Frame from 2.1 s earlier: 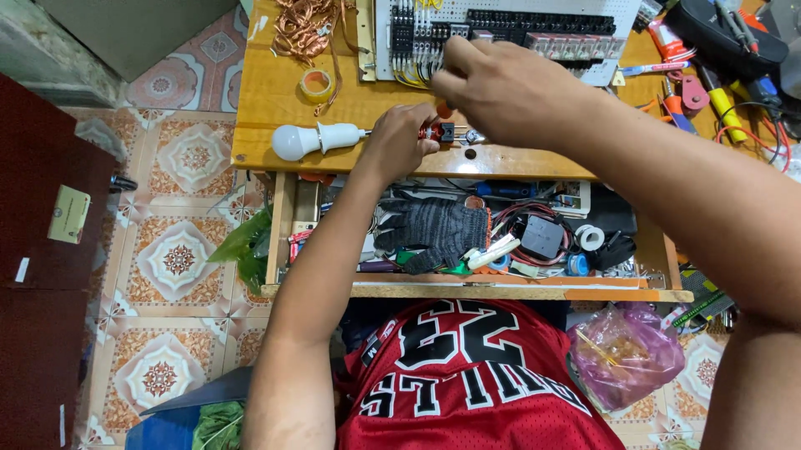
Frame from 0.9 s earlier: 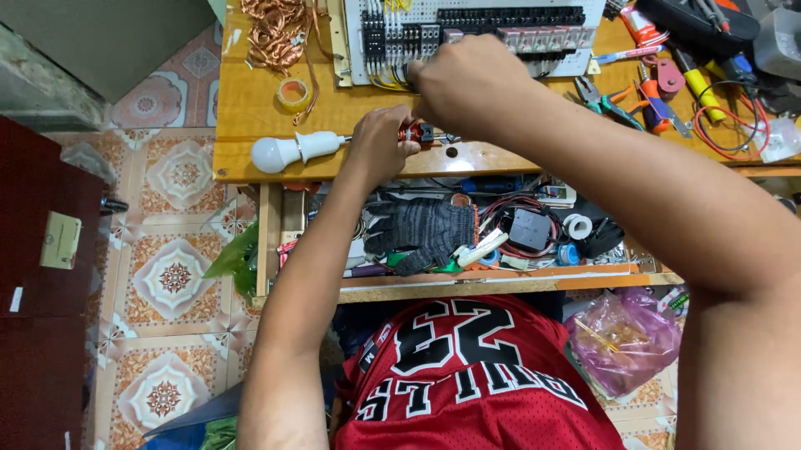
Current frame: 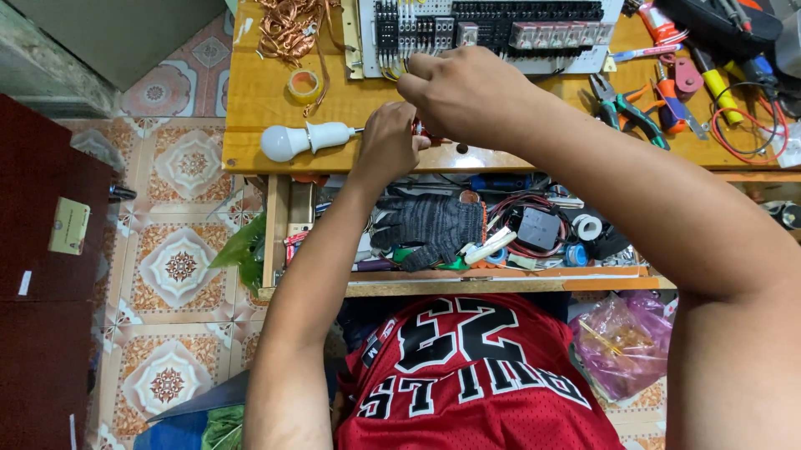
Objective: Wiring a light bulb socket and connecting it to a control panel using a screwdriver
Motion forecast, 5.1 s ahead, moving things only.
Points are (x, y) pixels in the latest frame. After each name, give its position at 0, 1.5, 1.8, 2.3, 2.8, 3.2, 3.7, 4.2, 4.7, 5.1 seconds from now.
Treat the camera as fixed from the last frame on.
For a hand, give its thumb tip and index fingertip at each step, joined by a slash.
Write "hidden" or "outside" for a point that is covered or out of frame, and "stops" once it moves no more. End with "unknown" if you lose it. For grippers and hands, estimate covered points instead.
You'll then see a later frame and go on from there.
orange and blue screwdriver: hidden (434, 122) hidden hidden hidden hidden hidden (755, 22) (657, 84) (668, 80)
left hand: (426, 142)/(418, 129) (425, 141)/(422, 120) (416, 139)/(415, 124) (412, 135)/(415, 131) (413, 138)/(412, 127) (411, 136)/(414, 130) (420, 140)/(422, 121) (438, 142)/(438, 109) (411, 130)/(426, 106) (428, 124)/(437, 101)
right hand: (423, 105)/(424, 94) (429, 126)/(456, 113) (425, 158)/(437, 149) (412, 135)/(419, 138) (437, 123)/(442, 125) (416, 138)/(431, 130) (434, 120)/(452, 116) (768, 17)/(754, 14) (652, 91)/(672, 74) (466, 140)/(472, 97)

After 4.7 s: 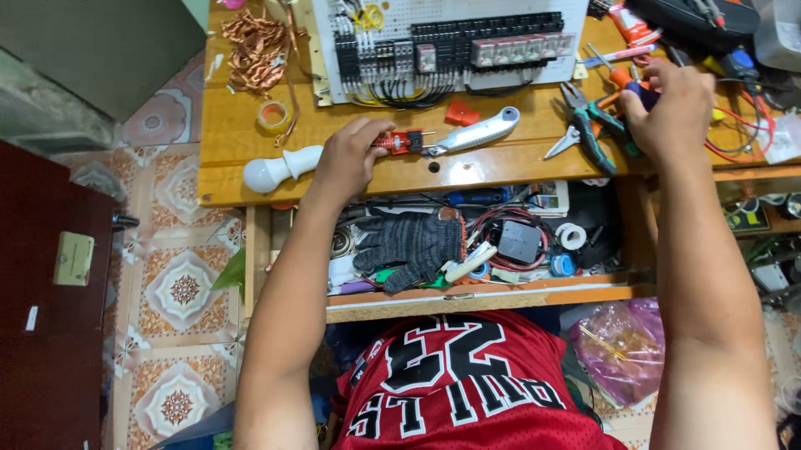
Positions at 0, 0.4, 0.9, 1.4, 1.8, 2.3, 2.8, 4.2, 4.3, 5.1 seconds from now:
white light bulb with socket and orange plug: (305, 159) (309, 160) (316, 160) (311, 153) (310, 150) (310, 150) (311, 158) (311, 181) (310, 180) (310, 169)
left hand: (381, 150)/(393, 126) (393, 145)/(399, 122) (399, 148)/(403, 121) (376, 138)/(391, 125) (382, 137)/(392, 136) (382, 137)/(392, 143) (391, 141)/(395, 141) (397, 147)/(383, 154) stops
right hand: (626, 91)/(645, 72) (430, 159)/(429, 119) (413, 153)/(414, 128) (412, 156)/(415, 130) (415, 157)/(419, 136) (417, 160)/(418, 137) (418, 155)/(419, 132) (426, 142)/(426, 128) (427, 143)/(427, 129) (421, 160)/(424, 138)

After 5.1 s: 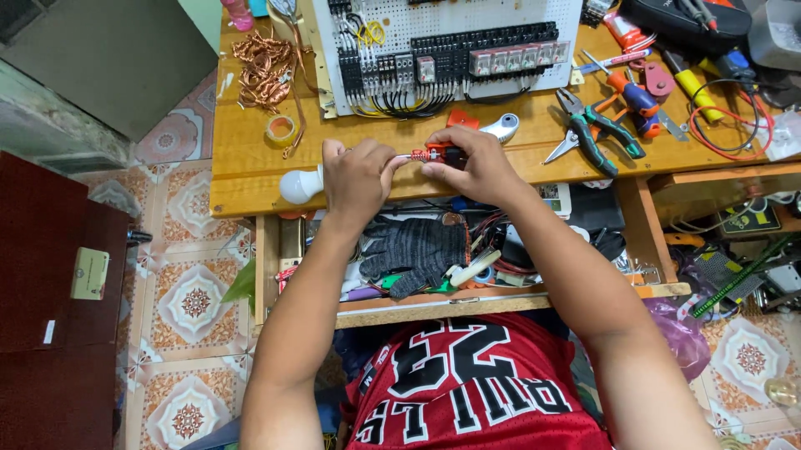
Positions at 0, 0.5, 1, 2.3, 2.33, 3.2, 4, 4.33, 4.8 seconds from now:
orange plug cover: (462, 117) (462, 117) (462, 117) (451, 117) (447, 123) (456, 114) (446, 128) (433, 139) (415, 158)
left hand: (405, 158)/(393, 160) (414, 169)/(402, 146) (405, 160)/(408, 148) (371, 169)/(399, 144) (372, 169)/(399, 144) (386, 164)/(401, 147) (396, 177)/(400, 149) stops
right hand: (426, 168)/(428, 146) (424, 163)/(425, 150) (425, 175)/(424, 145) (448, 129)/(455, 113) (445, 128)/(452, 112) (460, 128)/(463, 126) (462, 139)/(455, 109) (448, 157)/(441, 120) (423, 167)/(419, 136)

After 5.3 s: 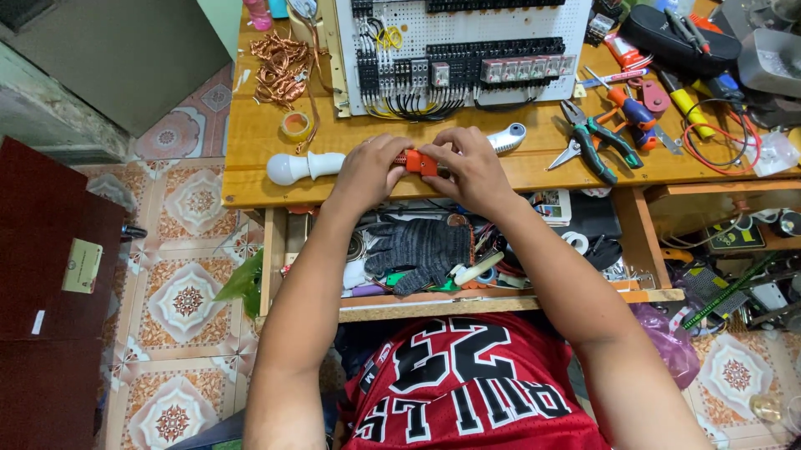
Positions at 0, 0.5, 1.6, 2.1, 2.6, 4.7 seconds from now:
left hand: (404, 171)/(412, 147) (402, 176)/(412, 146) (416, 174)/(411, 147) (424, 166)/(417, 147) (421, 162)/(415, 144) (422, 178)/(416, 151)
right hand: (425, 174)/(423, 149) (423, 176)/(424, 151) (478, 85)/(485, 64) unknown

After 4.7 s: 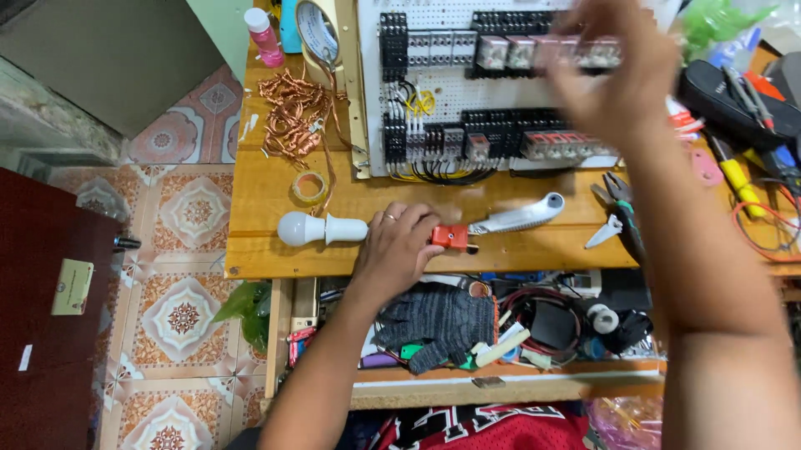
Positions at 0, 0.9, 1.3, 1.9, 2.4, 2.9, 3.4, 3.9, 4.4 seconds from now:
white light bulb with socket and orange plug: (347, 230) (344, 231) (343, 231) (340, 239) (310, 246) (310, 248) (312, 245) (318, 251) (339, 247)
orange plug cover: (451, 236) (448, 237) (447, 232) (449, 233) (423, 212) (421, 206) (424, 214) (432, 236) (447, 254)
left hand: (441, 251)/(436, 221) (443, 251)/(443, 224) (441, 245)/(440, 221) (448, 246)/(442, 225) (418, 220)/(416, 203) (413, 210)/(413, 195) (420, 221)/(421, 200) (434, 243)/(431, 220) (451, 268)/(451, 245)

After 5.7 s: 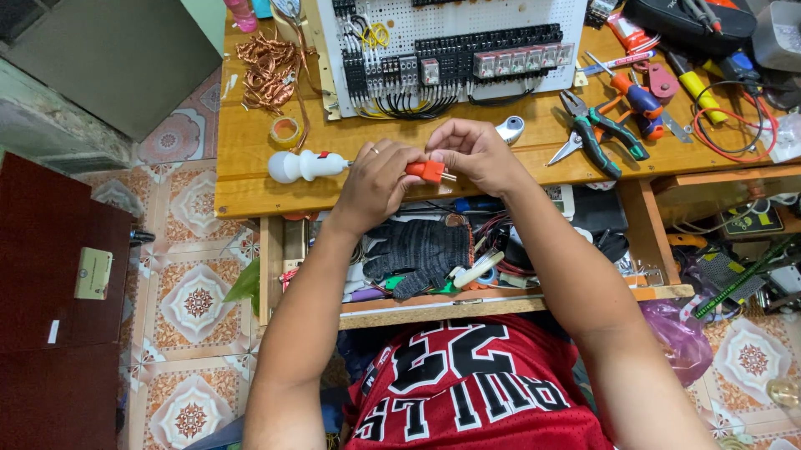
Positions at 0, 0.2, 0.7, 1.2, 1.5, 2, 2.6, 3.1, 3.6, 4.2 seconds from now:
white light bulb with socket and orange plug: (325, 164) (327, 164) (329, 171) (329, 173) (328, 175) (331, 173) (355, 179) (362, 180) (362, 187) (366, 188)
orange and blue screwdriver: (632, 91) (632, 91) (632, 91) (632, 91) (632, 91) (632, 91) (650, 77) (680, 60) (575, 103) (533, 119)
orange plug cover: (427, 170) (431, 171) (433, 167) (434, 164) (436, 161) (433, 163) (465, 183) (481, 193) (482, 195) (484, 202)
left hand: (425, 177)/(425, 157) (428, 178)/(427, 156) (430, 178)/(426, 142) (432, 175)/(427, 134) (432, 173)/(429, 138) (419, 165)/(423, 152) (445, 185)/(456, 173) (461, 196)/(471, 183) (462, 203)/(470, 186) (464, 202)/(474, 191)
right hand: (428, 158)/(427, 143) (432, 157)/(430, 148) (443, 152)/(434, 148) (440, 151)/(433, 144) (444, 144)/(438, 136) (657, 40)/(651, 37) (647, 84)/(656, 71) (716, 34)/(706, 35) (573, 95)/(574, 81) (528, 116)/(530, 104)

